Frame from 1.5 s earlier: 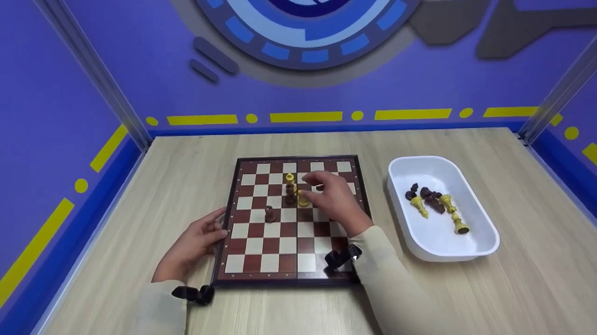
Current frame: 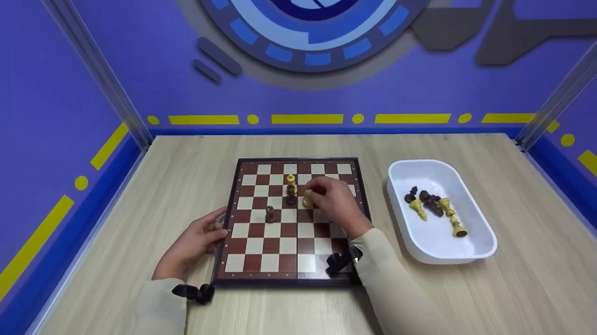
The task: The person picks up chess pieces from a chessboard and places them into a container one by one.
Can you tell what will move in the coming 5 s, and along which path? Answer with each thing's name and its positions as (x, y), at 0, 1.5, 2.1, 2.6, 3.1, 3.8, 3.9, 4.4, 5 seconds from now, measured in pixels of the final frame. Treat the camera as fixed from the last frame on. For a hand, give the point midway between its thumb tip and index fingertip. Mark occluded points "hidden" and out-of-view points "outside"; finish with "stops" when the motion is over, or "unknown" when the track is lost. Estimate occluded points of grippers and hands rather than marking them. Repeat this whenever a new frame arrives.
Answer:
yellow chess knight: (308, 198) (338, 187) (355, 182) (371, 179) (387, 177) (399, 176) (400, 176) (405, 178) (407, 183)
right hand: (310, 194) (340, 183) (356, 178) (373, 174) (391, 171) (403, 171) (403, 171) (406, 174) (408, 179)

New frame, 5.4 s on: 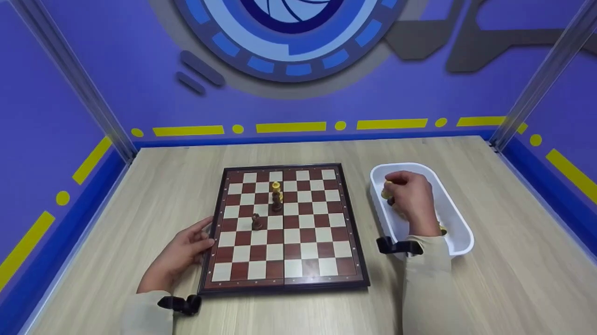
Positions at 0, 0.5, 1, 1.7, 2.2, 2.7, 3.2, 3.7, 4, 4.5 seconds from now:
right hand: (390, 185) (389, 183) (380, 182) (360, 183) (348, 184) (333, 188) (326, 190) (316, 194) (311, 195) (301, 200)

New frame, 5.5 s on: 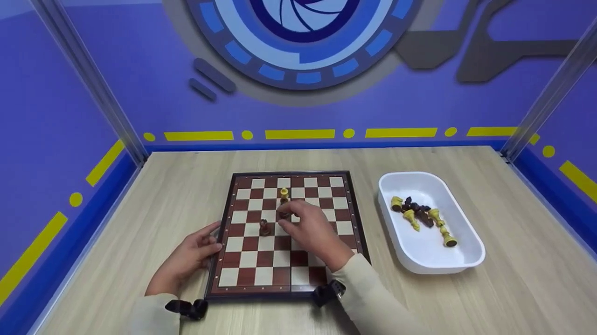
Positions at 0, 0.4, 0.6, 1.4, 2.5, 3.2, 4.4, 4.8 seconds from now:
dark brown chess knight: (264, 227) (264, 227) (264, 227) (264, 229) (269, 226) (276, 222) (292, 212) (302, 207)
right hand: (282, 220) (271, 227) (268, 230) (266, 230) (269, 227) (275, 224) (292, 211) (303, 204)

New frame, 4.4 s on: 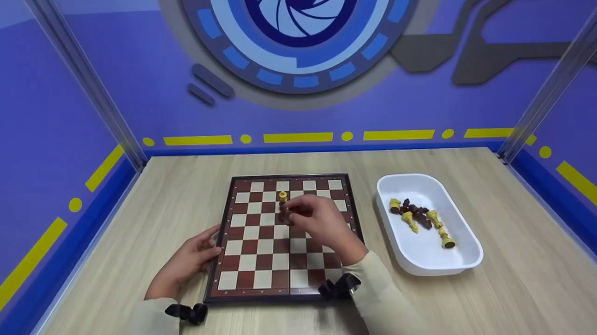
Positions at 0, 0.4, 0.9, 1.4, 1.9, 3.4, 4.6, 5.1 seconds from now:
dark brown chess knight: (290, 215) (300, 210) (317, 203) (331, 197) (346, 193) (378, 186) (393, 193) (398, 197)
right hand: (291, 214) (302, 207) (319, 199) (335, 193) (350, 188) (383, 181) (397, 187) (402, 190)

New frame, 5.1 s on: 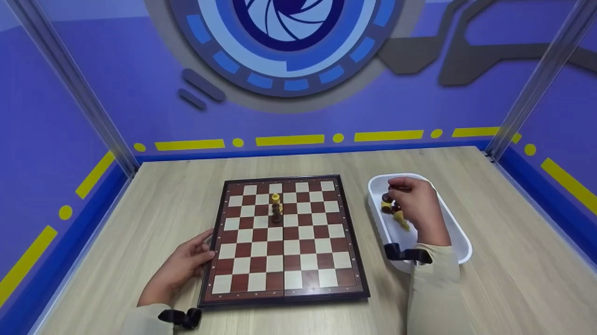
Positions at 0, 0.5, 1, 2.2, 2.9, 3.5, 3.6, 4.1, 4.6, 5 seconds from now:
dark brown chess knight: (388, 196) (384, 210) stops
right hand: (392, 190) (395, 189) (390, 189) (362, 191) (344, 193) (330, 197) (329, 198) (320, 201) (309, 205) (299, 204)

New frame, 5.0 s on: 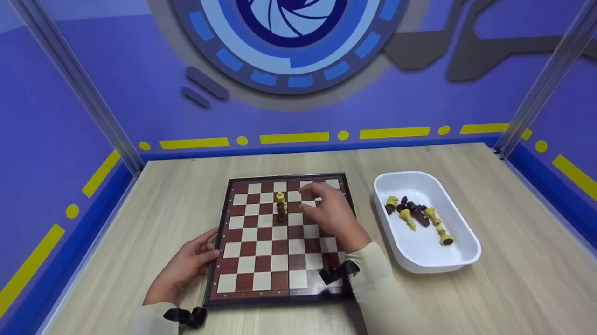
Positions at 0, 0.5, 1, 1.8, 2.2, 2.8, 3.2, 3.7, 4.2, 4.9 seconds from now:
tall dark brown chess piece: (281, 212) (281, 212) (281, 212) (281, 212) (282, 212) (285, 212) (287, 211) (291, 209) (295, 207) (302, 206)
right hand: (304, 203) (292, 204) (286, 206) (278, 209) (282, 213) (284, 214) (285, 210) (287, 206) (293, 200) (299, 196)

